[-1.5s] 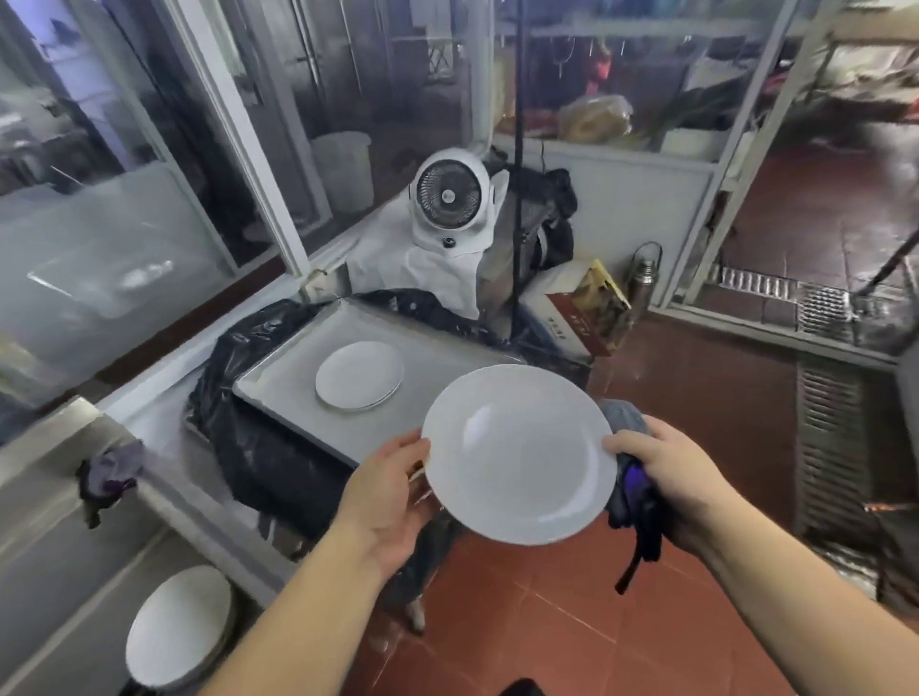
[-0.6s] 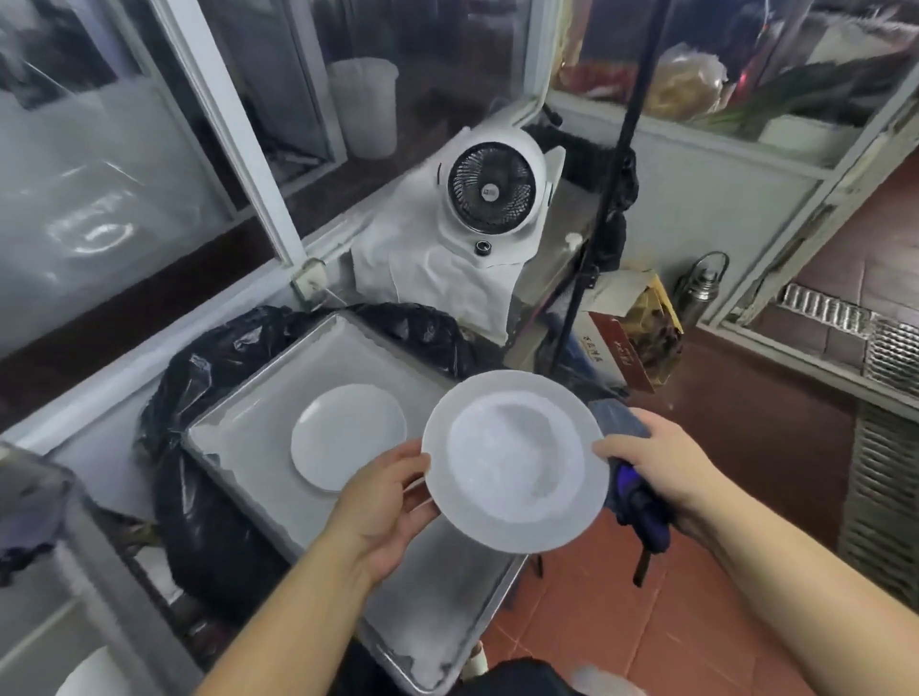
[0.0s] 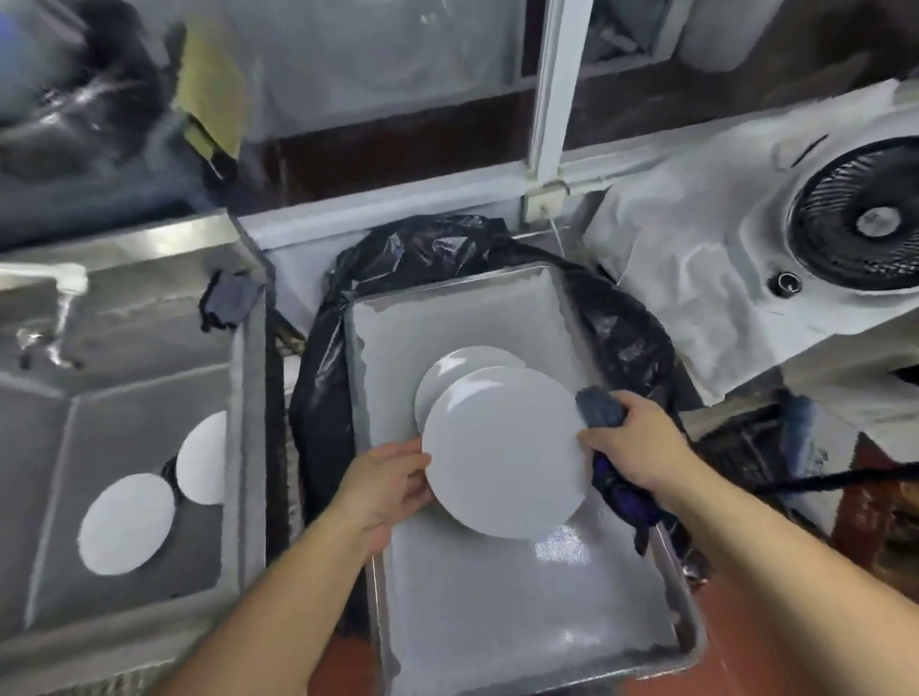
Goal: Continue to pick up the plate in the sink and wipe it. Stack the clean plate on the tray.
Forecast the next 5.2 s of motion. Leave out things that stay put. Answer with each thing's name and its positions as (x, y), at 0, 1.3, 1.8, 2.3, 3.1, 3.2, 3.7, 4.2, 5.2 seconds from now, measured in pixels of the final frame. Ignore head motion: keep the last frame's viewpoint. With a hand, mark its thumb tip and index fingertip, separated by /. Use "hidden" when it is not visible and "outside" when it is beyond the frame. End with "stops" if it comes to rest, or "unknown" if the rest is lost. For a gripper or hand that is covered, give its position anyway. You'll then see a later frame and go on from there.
white round plate: (507, 452) (480, 414) (480, 413) (483, 382) stops
dark gray and purple cloth: (617, 462) (553, 404) (552, 404) (590, 414) (450, 515) (390, 565) outside outside outside
left hand: (432, 460)/(437, 445) (414, 411)/(427, 413) (413, 416)/(426, 429) (412, 425)/(424, 423) (273, 608)/(269, 576) (208, 685)/(205, 645) outside outside outside
right hand: (583, 440)/(594, 426) (553, 382)/(549, 375) (548, 385)/(549, 374) (570, 389)/(580, 383) (409, 508)/(405, 483) (341, 562)/(341, 531) outside outside outside

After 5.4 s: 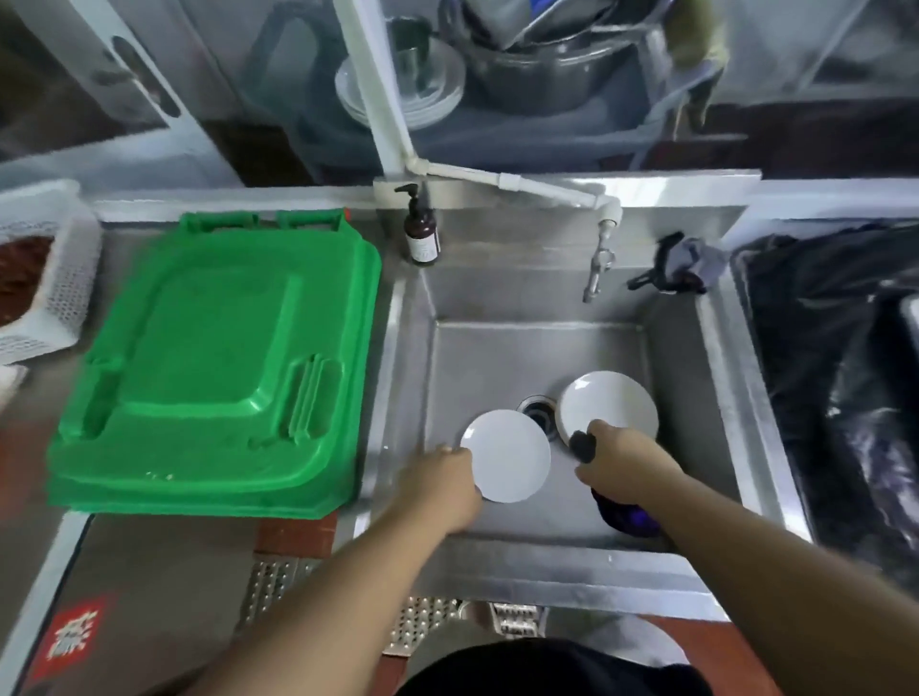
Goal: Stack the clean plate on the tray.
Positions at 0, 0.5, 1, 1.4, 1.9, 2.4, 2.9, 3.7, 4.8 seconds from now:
white round plate: (505, 455) (505, 455) (505, 455) (506, 452) (507, 450) (481, 443) (501, 396) (714, 298) (668, 146)
dark gray and purple cloth: (610, 495) (621, 489) (584, 475) (575, 474) (582, 478) (603, 485) (643, 414) (680, 273) (672, 234)
left hand: (466, 483)/(464, 467) (497, 479)/(492, 473) (480, 470)/(470, 467) (469, 457)/(467, 464) (474, 460)/(472, 454) (466, 451)/(455, 435) (471, 419)/(462, 387) (648, 363)/(659, 296) (588, 257)/(602, 129)
right hand: (583, 466)/(595, 442) (605, 458)/(611, 457) (581, 450)/(584, 452) (574, 453)/(576, 451) (582, 456)/(583, 453) (603, 450)/(612, 453) (677, 382)/(647, 389) (681, 323)/(651, 281) (659, 271)/(615, 234)

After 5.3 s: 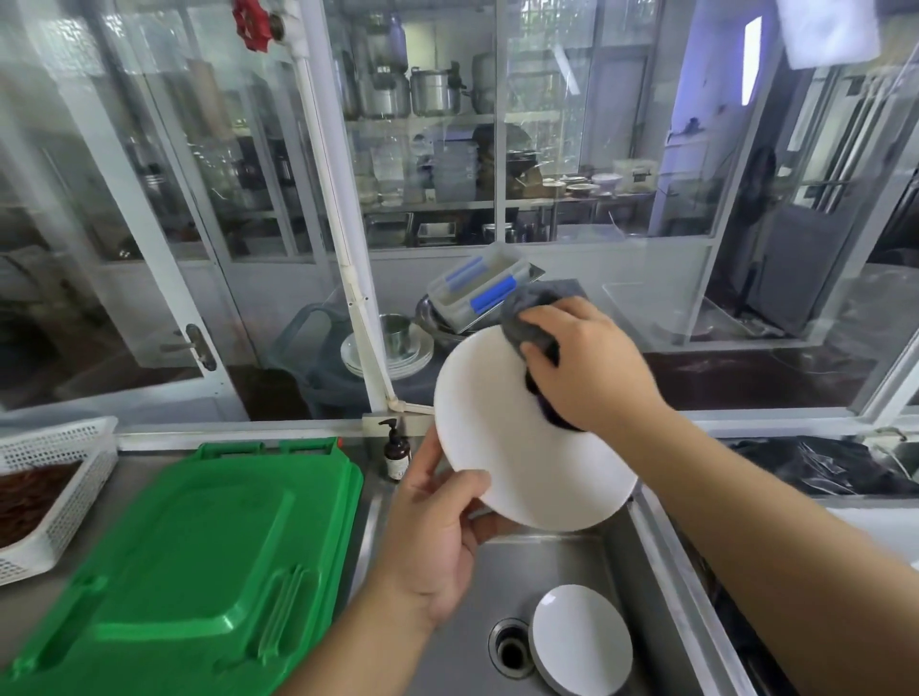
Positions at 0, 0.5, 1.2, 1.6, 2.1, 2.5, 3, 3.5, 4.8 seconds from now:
white round plate: (534, 429) (524, 406) (511, 401) (520, 437) (507, 409) (510, 426) (518, 437) (516, 415) (512, 410)
dark gray and purple cloth: (534, 337) (505, 412) (610, 425) (604, 436) (562, 453) (583, 445) (593, 430) (587, 448) (603, 424)
left hand: (493, 481)/(484, 416) (486, 468)/(490, 403) (490, 463)/(471, 394) (466, 407)/(482, 406) (459, 407)/(474, 401) (490, 454)/(490, 424) (462, 402)/(478, 407) (473, 427)/(478, 414) (453, 427)/(468, 392)
right hand: (531, 347)/(522, 319) (509, 443)/(492, 406) (580, 388)/(572, 391) (578, 404)/(579, 393) (564, 409)/(574, 409) (565, 433)/(568, 411) (573, 409)/(585, 383) (575, 427)/(584, 416) (584, 410)/(595, 378)

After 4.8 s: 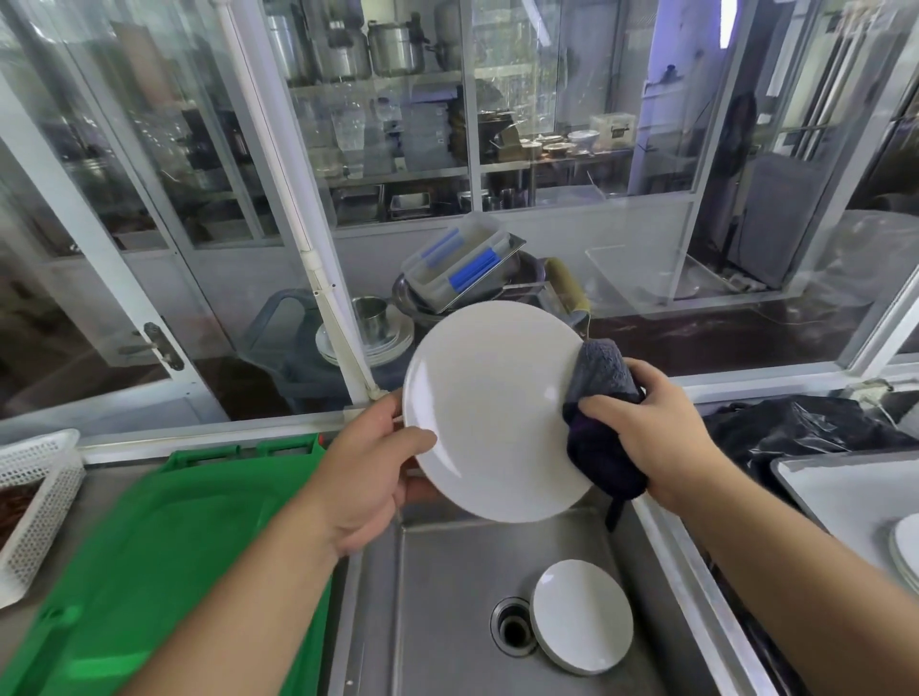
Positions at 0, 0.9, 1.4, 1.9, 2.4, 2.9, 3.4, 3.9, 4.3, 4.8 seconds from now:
white round plate: (500, 410) (496, 403) (520, 433) (515, 432) (535, 448) (526, 435) (544, 431) (548, 427) (533, 450) (494, 459)
dark gray and purple cloth: (602, 419) (586, 434) (520, 451) (556, 404) (518, 423) (552, 437) (604, 463) (626, 487) (618, 507) (627, 422)
left hand: (433, 436)/(448, 395) (449, 459)/(456, 422) (478, 490)/(490, 449) (480, 495)/(487, 451) (505, 511)/(513, 473) (493, 497)/(506, 423) (473, 490)/(517, 422) (436, 438)/(438, 424) (472, 462)/(487, 451) (456, 471)/(461, 443)
right hand: (580, 404)/(590, 368) (567, 412)/(586, 387) (511, 475)/(507, 423) (546, 398)/(561, 357) (513, 442)/(499, 392) (543, 399)/(548, 401) (593, 381)/(549, 395) (623, 406)/(579, 388) (603, 425)/(561, 416) (617, 374)/(608, 372)

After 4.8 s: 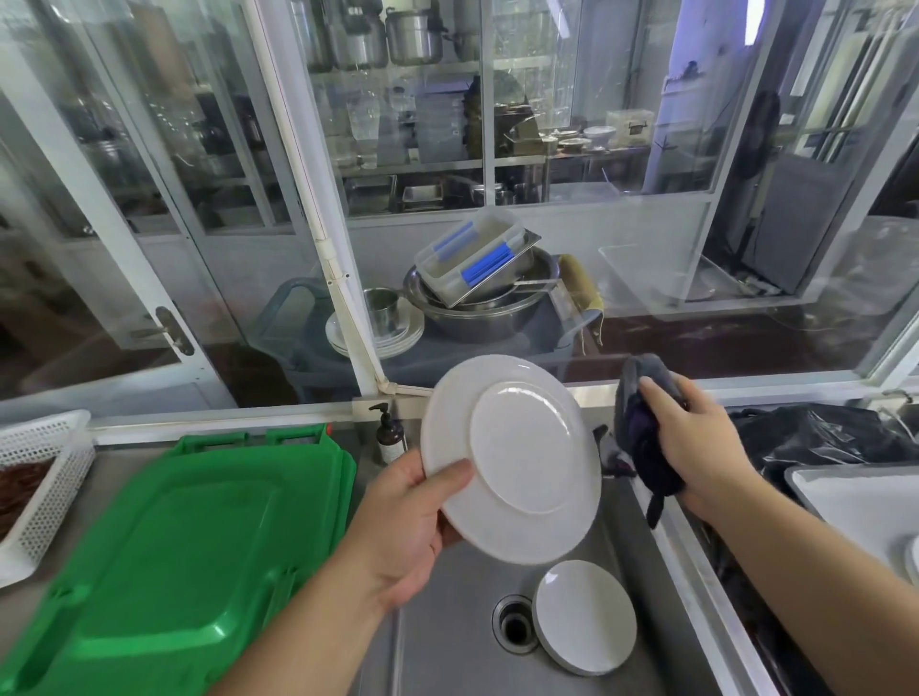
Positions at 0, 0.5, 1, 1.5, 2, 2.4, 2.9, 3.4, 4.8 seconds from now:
white round plate: (511, 459) (521, 487) (520, 478) (501, 431) (511, 453) (505, 418) (524, 448) (513, 411) (525, 448)
dark gray and purple cloth: (648, 426) (492, 392) (508, 397) (596, 444) (606, 430) (595, 475) (632, 436) (593, 495) (633, 490)
left hand: (473, 469)/(478, 442) (496, 481)/(510, 464) (489, 481)/(502, 462) (481, 462)/(487, 439) (471, 429)/(488, 419) (506, 442)/(497, 417) (463, 449)/(474, 419) (518, 461)/(506, 418) (494, 457)/(482, 417)
right hand: (639, 376)/(630, 374) (493, 433)/(480, 400) (500, 399)/(498, 372) (567, 380)/(559, 388) (580, 370)/(571, 377) (578, 405)/(561, 422) (597, 375)/(588, 386) (584, 425)/(567, 437) (608, 426)/(594, 436)

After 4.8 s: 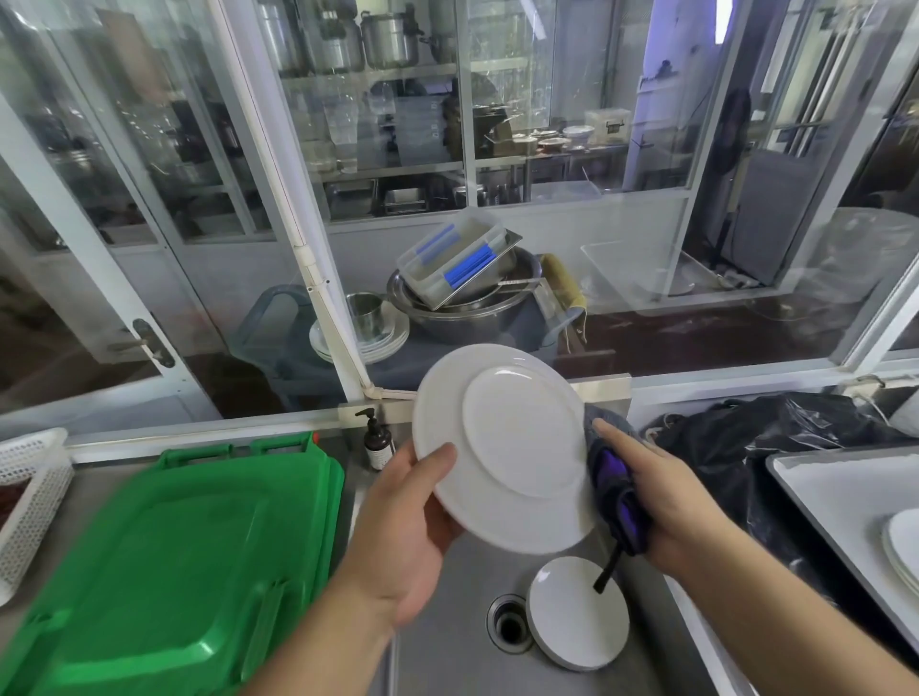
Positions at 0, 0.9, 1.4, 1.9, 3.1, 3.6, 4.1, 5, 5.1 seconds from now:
white round plate: (507, 448) (485, 435) (510, 449) (518, 463) (513, 423) (523, 458) (513, 462) (602, 592) (654, 621)
dark gray and purple cloth: (615, 485) (527, 481) (550, 412) (524, 457) (571, 467) (624, 486) (615, 517) outside outside
left hand: (475, 459)/(463, 419) (463, 453)/(476, 434) (479, 467)/(500, 451) (494, 473)/(513, 460) (498, 488)/(456, 531) (468, 528)/(516, 480) (447, 498)/(454, 467) (507, 542)/(529, 530) (549, 559)/(575, 547)
right hand: (588, 423)/(576, 433) (510, 486)/(518, 455) (535, 407)/(535, 368) (510, 458)/(507, 424) (567, 426)/(544, 443) (606, 392)/(558, 413) (593, 452)/(565, 442) (694, 633)/(707, 609) (757, 679)/(768, 663)

